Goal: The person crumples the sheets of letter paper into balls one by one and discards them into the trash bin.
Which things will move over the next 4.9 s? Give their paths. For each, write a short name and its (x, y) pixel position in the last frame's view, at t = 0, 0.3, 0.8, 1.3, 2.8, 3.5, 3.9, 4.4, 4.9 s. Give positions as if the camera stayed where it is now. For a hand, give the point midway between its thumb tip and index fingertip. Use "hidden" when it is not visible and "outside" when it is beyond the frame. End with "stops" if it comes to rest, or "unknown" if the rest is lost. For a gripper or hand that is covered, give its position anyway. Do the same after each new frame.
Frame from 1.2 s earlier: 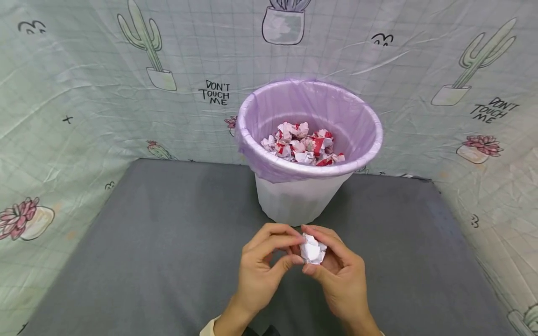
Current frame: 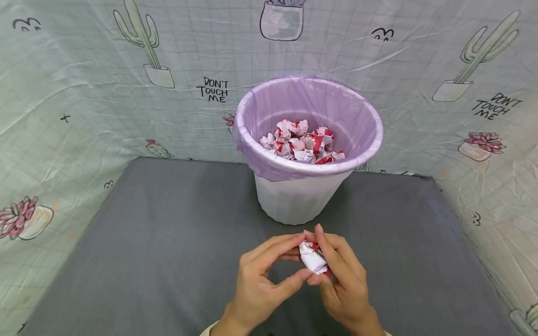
red and white crumpled paper ball: (314, 258) (306, 251) (312, 247) (306, 257) (307, 278) (301, 276) (293, 269) (310, 271) (303, 291)
left hand: (305, 255) (296, 250) (301, 247) (297, 255) (303, 275) (296, 281) (292, 265) (302, 264) (287, 292)
right hand: (312, 256) (308, 249) (312, 247) (305, 253) (307, 280) (309, 285) (301, 283) (314, 268) (297, 284)

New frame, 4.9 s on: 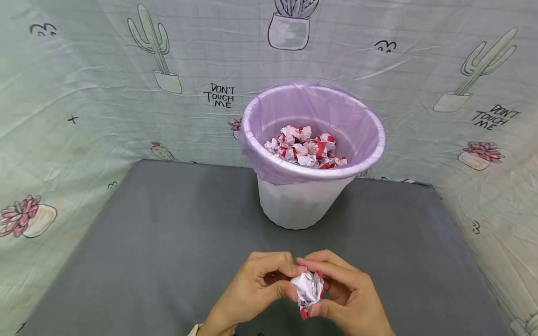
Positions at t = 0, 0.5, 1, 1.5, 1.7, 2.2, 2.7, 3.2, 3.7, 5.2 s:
red and white crumpled paper ball: (308, 290) (304, 268) (309, 262) (304, 258) (291, 260) (299, 284) (300, 286) (304, 299) (306, 284) (382, 145)
left hand: (293, 291) (295, 273) (305, 270) (298, 261) (283, 256) (290, 280) (285, 277) (295, 279) (282, 254) (263, 132)
right hand: (302, 284) (297, 262) (308, 256) (307, 253) (303, 262) (308, 296) (302, 291) (298, 299) (303, 288) (373, 141)

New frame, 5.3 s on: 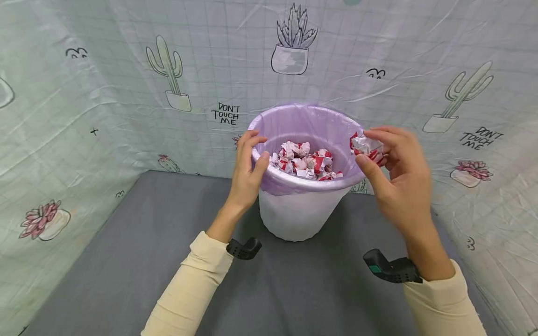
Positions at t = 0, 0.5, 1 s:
red and white crumpled paper ball: (367, 148) (350, 123) (341, 118)
right hand: (361, 146) (343, 118) (334, 114)

